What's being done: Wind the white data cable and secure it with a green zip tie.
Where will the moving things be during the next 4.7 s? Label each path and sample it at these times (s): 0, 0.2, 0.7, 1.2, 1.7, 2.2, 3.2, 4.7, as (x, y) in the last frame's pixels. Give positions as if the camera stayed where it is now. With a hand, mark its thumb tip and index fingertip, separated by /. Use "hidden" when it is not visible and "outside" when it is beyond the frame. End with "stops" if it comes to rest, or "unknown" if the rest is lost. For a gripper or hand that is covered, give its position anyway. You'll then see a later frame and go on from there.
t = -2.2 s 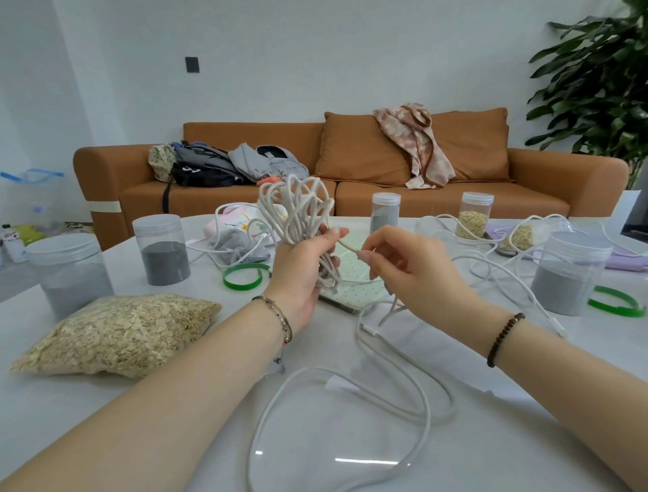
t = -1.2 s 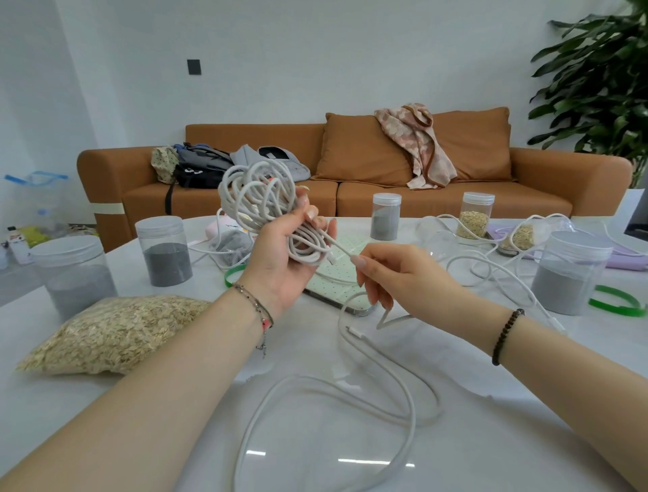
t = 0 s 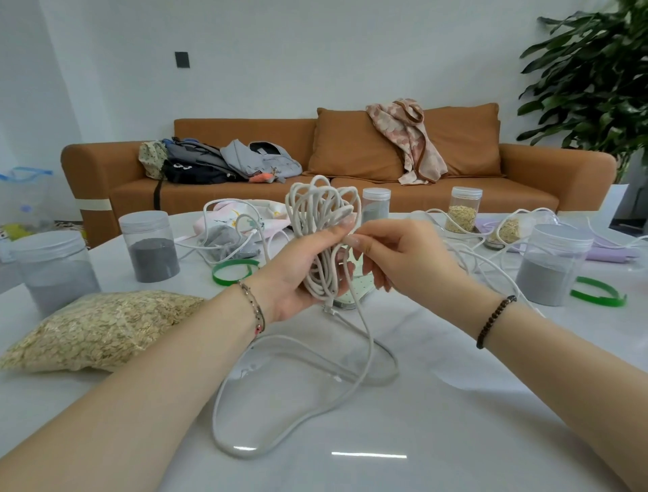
white data cable: (322, 228) (327, 235) (287, 208) (309, 215) (331, 239) (278, 201) (253, 196) (329, 234)
left hand: (357, 220)/(356, 246) (361, 260)/(363, 260) (313, 229)/(313, 226) (345, 244)/(350, 220) (373, 255)/(361, 270) (308, 186)/(317, 203) (293, 185)/(289, 205) (362, 263)/(362, 256)
right hand: (349, 236)/(352, 255) (353, 240)/(367, 267) (361, 239)/(373, 258) (395, 200)/(395, 214) (387, 195)/(390, 208) (395, 201)/(390, 213) (351, 247)/(367, 259) (359, 237)/(381, 243)

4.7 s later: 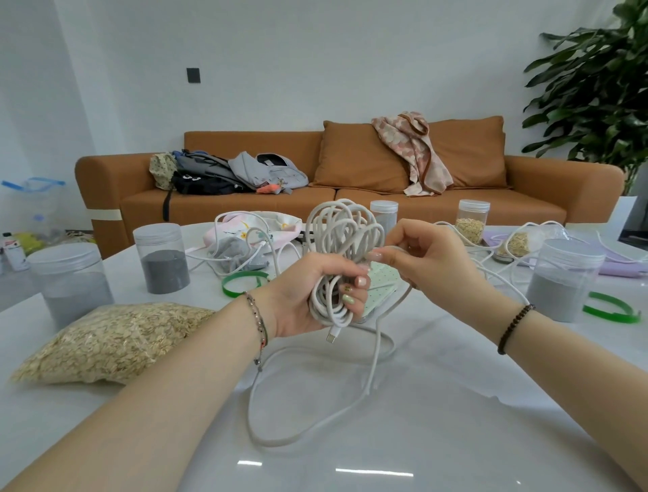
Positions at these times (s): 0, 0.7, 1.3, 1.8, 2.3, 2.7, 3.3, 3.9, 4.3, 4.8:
white data cable: (340, 249) (281, 208) (295, 224) (315, 231) (219, 218) (260, 217) (299, 228) (346, 257) (327, 243) (350, 258)
left hand: (372, 278)/(373, 271) (322, 216)/(317, 211) (335, 234)/(332, 231) (354, 241)/(356, 228) (253, 202)/(264, 215) (305, 220)/(300, 229) (339, 238)/(337, 236) (379, 295)/(380, 271) (353, 281)/(356, 258) (386, 281)/(382, 282)
right hand: (370, 252)/(391, 258) (385, 228)/(395, 246) (399, 224)/(394, 227) (365, 252)/(369, 259) (369, 254)/(376, 270) (387, 224)/(378, 242) (380, 241)/(389, 266) (370, 254)/(380, 269) (375, 238)/(385, 263) (376, 239)/(389, 252)

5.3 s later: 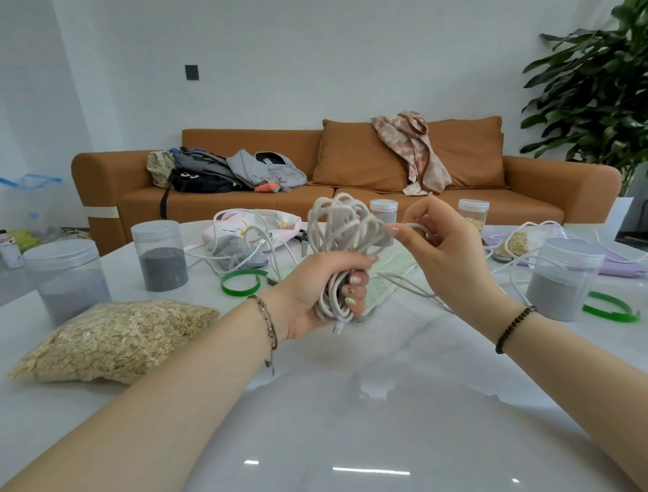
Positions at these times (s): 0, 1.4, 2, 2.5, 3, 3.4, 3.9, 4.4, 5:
white data cable: (342, 246) (326, 241) (336, 246) (274, 225) (287, 226) (262, 217) (314, 235) (341, 253) (337, 249)
left hand: (377, 266)/(367, 267) (361, 229)/(359, 246) (372, 237)/(374, 260) (301, 219)/(315, 228) (327, 237)/(340, 240) (283, 191)/(302, 212) (342, 223)/(346, 249) (369, 242)/(384, 262) (372, 251)/(373, 266)
right hand: (390, 223)/(407, 234) (378, 245)/(361, 235) (362, 259)/(367, 260) (358, 255)/(355, 268) (358, 271)/(352, 272) (367, 260)/(366, 278) (393, 222)/(390, 244) (372, 241)/(374, 261) (380, 238)/(381, 259)

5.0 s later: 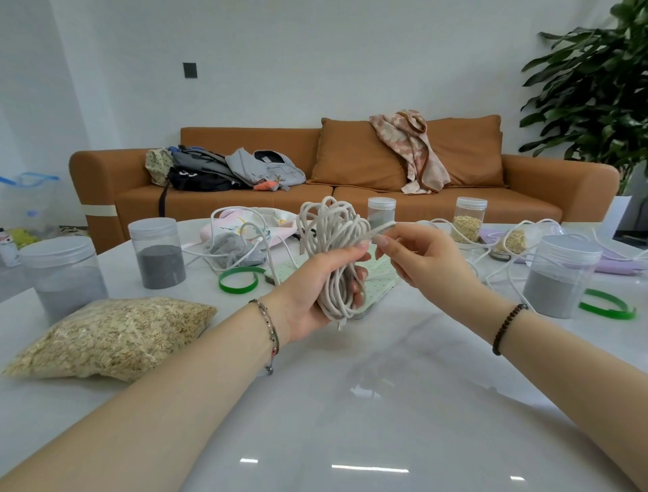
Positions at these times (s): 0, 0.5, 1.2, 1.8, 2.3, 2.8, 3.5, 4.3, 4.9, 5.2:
white data cable: (334, 246) (330, 239) (324, 239) (344, 259) (341, 250) (371, 273) (377, 281) (380, 288) (382, 288) (386, 293)
left hand: (369, 248)/(370, 263) (363, 243)/(362, 254) (362, 251)/(355, 256) (384, 283)/(382, 290) (377, 266)/(383, 273) (407, 308)/(394, 309) (410, 331)/(397, 321) (403, 334)/(394, 333) (403, 329)/(399, 320) (402, 330)/(389, 320)
right hand: (377, 235)/(378, 256) (375, 233)/(380, 256) (377, 240)/(378, 244) (371, 266)/(370, 258) (386, 227)/(373, 231) (364, 250)/(372, 181) (358, 241)/(351, 223) (369, 223)/(381, 253) (374, 226)/(381, 248) (377, 224)/(394, 258)

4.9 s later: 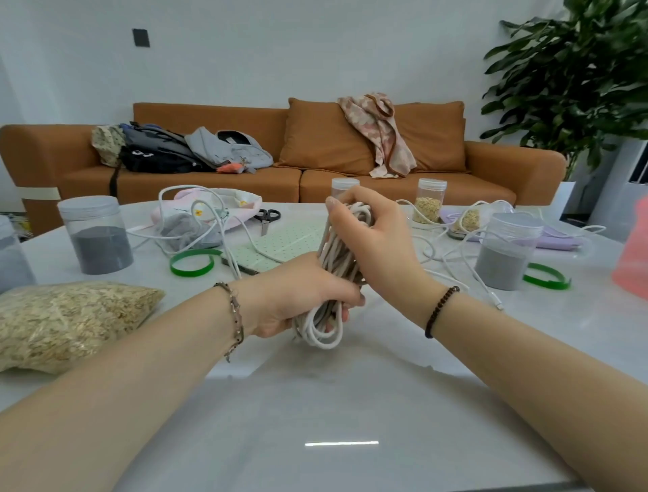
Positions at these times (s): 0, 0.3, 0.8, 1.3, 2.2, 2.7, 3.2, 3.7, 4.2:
white data cable: (336, 264) (341, 270) (349, 269) (351, 264) (345, 255) (334, 248) (256, 214) (265, 221) (270, 221)
green zip tie: (547, 277) (547, 277) (547, 277) (547, 277) (539, 279) (449, 236) (355, 202) (345, 244) (348, 263)
left hand: (357, 305)/(353, 296) (357, 305)/(344, 297) (370, 310)/(363, 298) (374, 310)/(368, 300) (362, 298)/(353, 293) (353, 288)/(343, 285) (295, 235)/(289, 234) (305, 240)/(297, 242) (307, 242)/(297, 242)
right hand: (328, 201)/(336, 224) (330, 199)/(349, 234) (350, 206)/(376, 229) (345, 205)/(374, 230) (526, 283)/(527, 278) (457, 214)/(463, 221) (348, 196)/(352, 208) (346, 218)/(341, 199) (336, 217)/(346, 236)

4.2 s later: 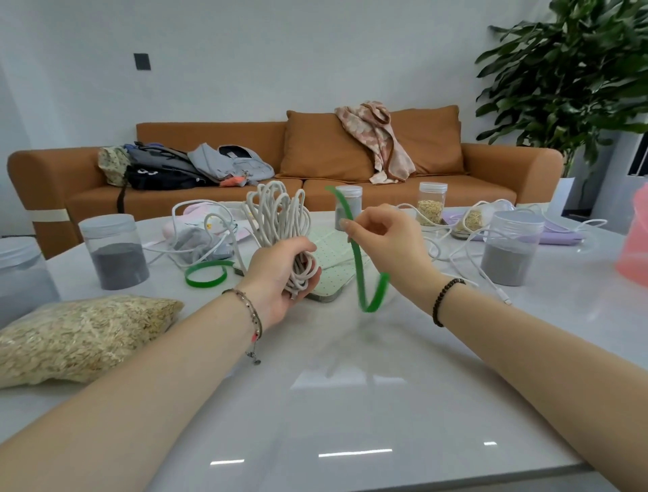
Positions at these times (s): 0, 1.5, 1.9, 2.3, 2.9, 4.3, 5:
white data cable: (281, 229) (301, 224) (306, 218) (293, 206) (335, 221) (299, 227) (288, 217)
green zip tie: (358, 266) (355, 276) (354, 277) (345, 251) (355, 243) (307, 215) (290, 226)
left hand: (317, 248)/(308, 249) (334, 241)/(328, 246) (336, 227)/(336, 237) (315, 212)/(315, 227) (353, 236)/(348, 253) (283, 243)/(270, 228) (285, 235)/(275, 238)
right hand: (344, 223)/(354, 241) (327, 229)/(329, 233) (329, 227)/(325, 232) (330, 219)/(337, 231) (348, 239)/(343, 235) (324, 219)/(329, 232) (317, 234)/(318, 247)

